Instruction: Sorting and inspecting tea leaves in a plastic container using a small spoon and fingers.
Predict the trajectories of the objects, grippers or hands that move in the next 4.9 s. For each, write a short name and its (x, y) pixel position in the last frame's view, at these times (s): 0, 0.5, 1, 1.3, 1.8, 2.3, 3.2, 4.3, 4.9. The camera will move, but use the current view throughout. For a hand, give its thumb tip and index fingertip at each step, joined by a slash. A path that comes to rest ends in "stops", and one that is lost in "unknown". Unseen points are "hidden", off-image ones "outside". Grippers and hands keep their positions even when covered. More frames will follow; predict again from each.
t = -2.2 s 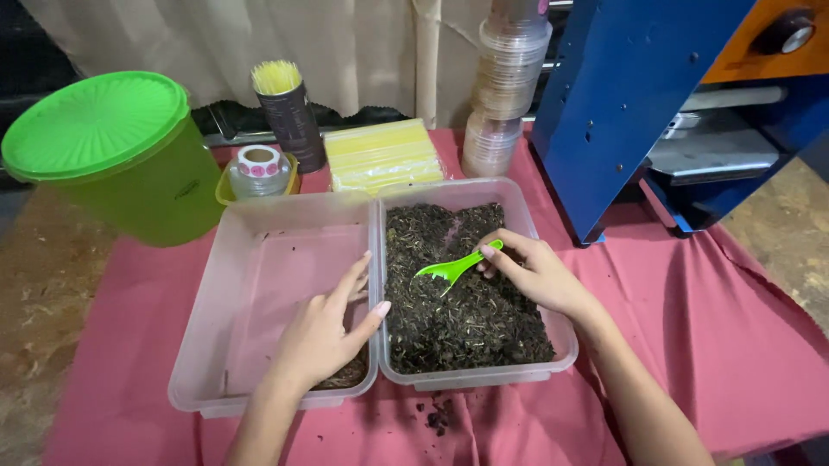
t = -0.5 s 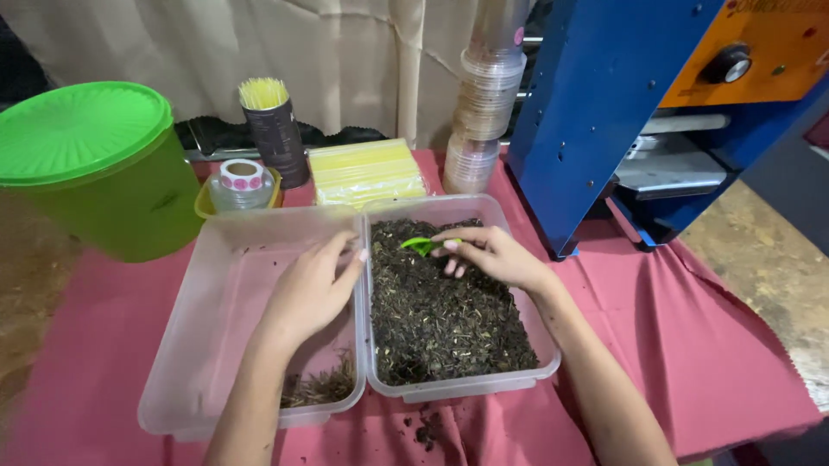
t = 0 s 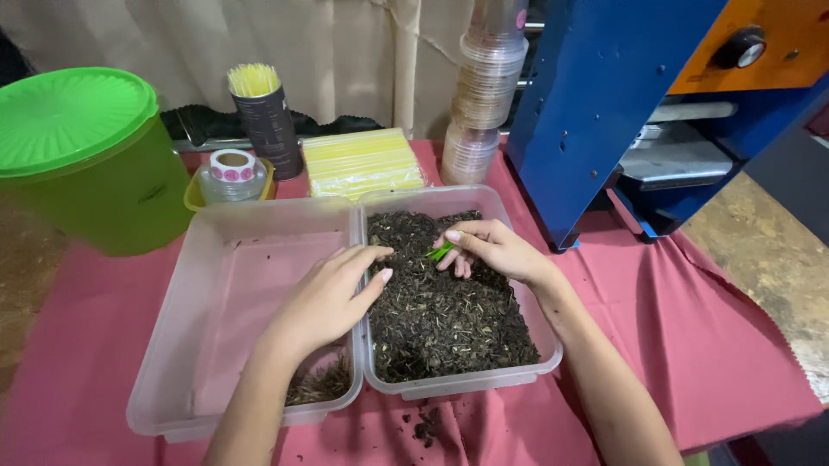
small green plastic spoon: (439, 252) (432, 262) (466, 321) (422, 352) (428, 254) (461, 227) (455, 256) (437, 250) (433, 288)
left hand: (382, 273)/(388, 251) (380, 267)/(384, 248) (379, 266)/(385, 248) (378, 265)/(384, 248) (374, 262)/(379, 248) (368, 263)/(369, 250) (355, 292)/(362, 260) (371, 296)/(377, 287) (366, 290)/(374, 272)
right hand: (448, 233)/(434, 247) (428, 273)/(423, 271) (487, 360)/(463, 315) (447, 392)/(430, 353) (437, 264)/(432, 259) (463, 237)/(460, 229) (435, 258)/(430, 270) (449, 248)/(430, 243) (444, 280)/(425, 279)

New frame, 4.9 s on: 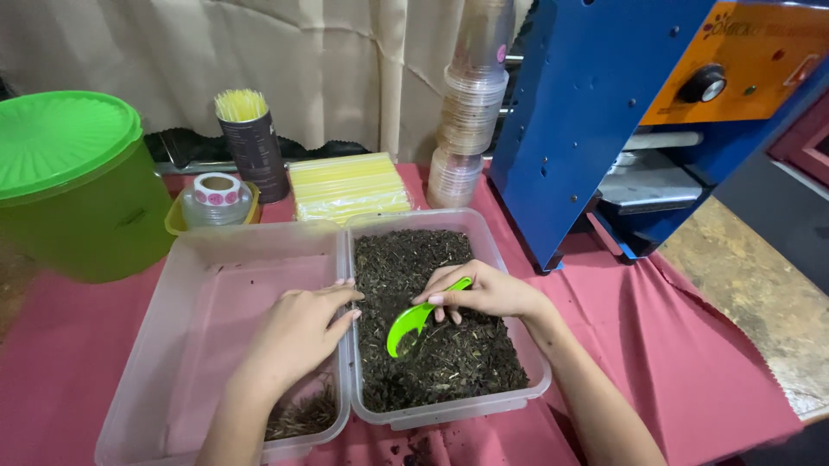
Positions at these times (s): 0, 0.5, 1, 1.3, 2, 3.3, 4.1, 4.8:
small green plastic spoon: (421, 312) (445, 244) (454, 237) (445, 248) (445, 280) (434, 264) (470, 225) (453, 245)
right hand: (432, 304)/(413, 303) (451, 246)/(442, 231) (456, 245)/(452, 224) (444, 250)/(442, 243) (435, 260)/(433, 288) (446, 245)/(429, 256) (463, 244)/(462, 232) (449, 274)/(448, 254)

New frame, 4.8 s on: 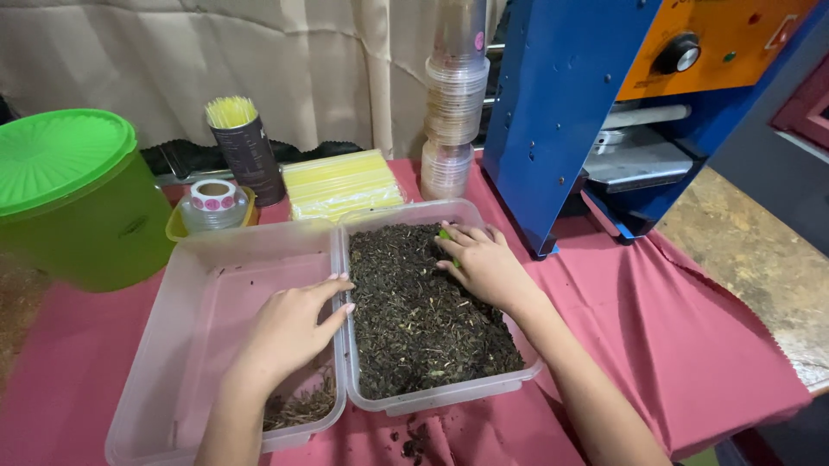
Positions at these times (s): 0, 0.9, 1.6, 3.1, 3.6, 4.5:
small green plastic spoon: (444, 234) (450, 254) (451, 274) (450, 275) (440, 249) (403, 244)
right hand: (441, 264)/(440, 244) (439, 236)/(431, 234) (434, 237)/(446, 267) (436, 264)/(456, 282) (445, 242)/(441, 236) (399, 246)/(390, 245)

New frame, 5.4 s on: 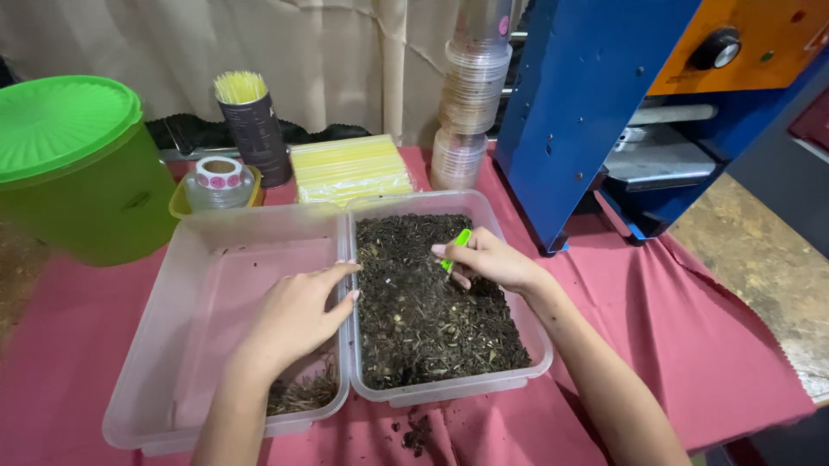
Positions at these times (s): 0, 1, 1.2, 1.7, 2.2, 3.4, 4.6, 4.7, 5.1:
small green plastic spoon: (455, 251) (457, 266) (451, 281) (442, 286) (445, 267) (433, 284) (442, 289) (441, 301) (441, 313)
left hand: (353, 298)/(357, 271) (349, 297)/(355, 272) (349, 296)/(354, 272) (349, 295)/(355, 272) (354, 289)/(354, 270) (400, 314)/(389, 305) (400, 300)/(398, 295) stops
right hand: (432, 249)/(450, 279) (466, 244)/(456, 251) (455, 255)/(449, 265) (446, 251)/(448, 282) (461, 230)/(447, 257) (438, 257)/(435, 278) (417, 309)/(430, 283) (416, 337)/(426, 293) (422, 309)/(418, 285)

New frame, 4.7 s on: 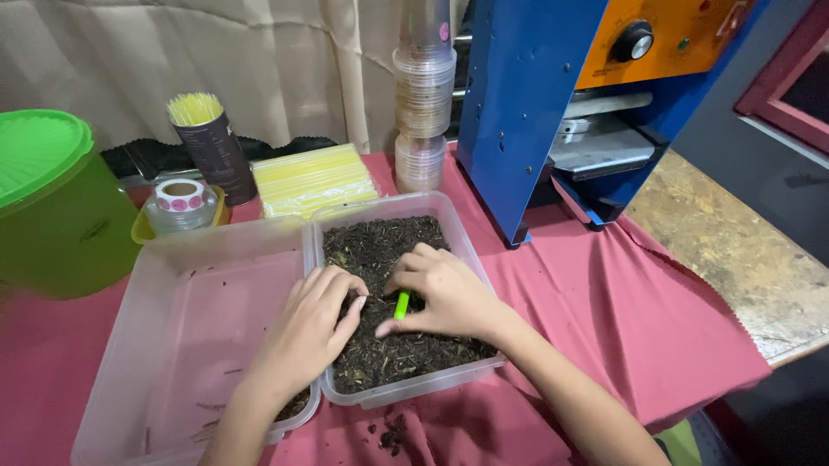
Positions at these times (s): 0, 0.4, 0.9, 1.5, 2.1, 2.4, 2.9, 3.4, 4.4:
left hand: (362, 305)/(362, 297) (365, 302)/(364, 297) (367, 304)/(369, 303) (362, 297)/(360, 296) (354, 289)/(354, 288) stops
right hand: (380, 339)/(390, 295) (380, 310)/(376, 288) (382, 300)/(384, 296) (382, 291)/(385, 285) (380, 288)/(375, 279) (377, 297)/(367, 286) (378, 296)/(371, 285) (377, 300)/(369, 286) (376, 302)/(365, 289)

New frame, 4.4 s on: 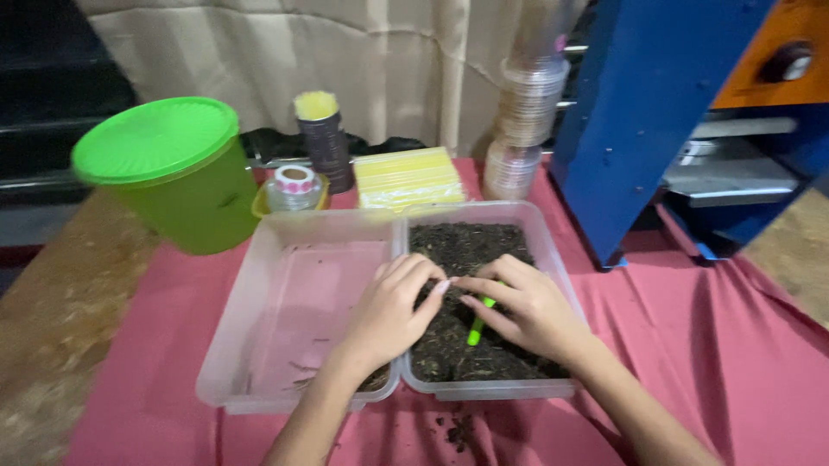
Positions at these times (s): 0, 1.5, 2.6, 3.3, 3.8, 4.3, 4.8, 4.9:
left hand: (443, 288)/(446, 284) (441, 290)/(441, 285) (452, 299)/(449, 299) (444, 298)/(451, 296) (443, 296)/(449, 293) (446, 299)/(450, 297) (450, 304)/(452, 304) (451, 303)/(453, 303)
right hand: (464, 300)/(455, 286) (462, 300)/(455, 287) (459, 313)/(462, 304) (464, 307)/(469, 304) (471, 292)/(476, 292) (467, 299)/(467, 294) (466, 300)/(473, 306) (465, 303)/(474, 306)

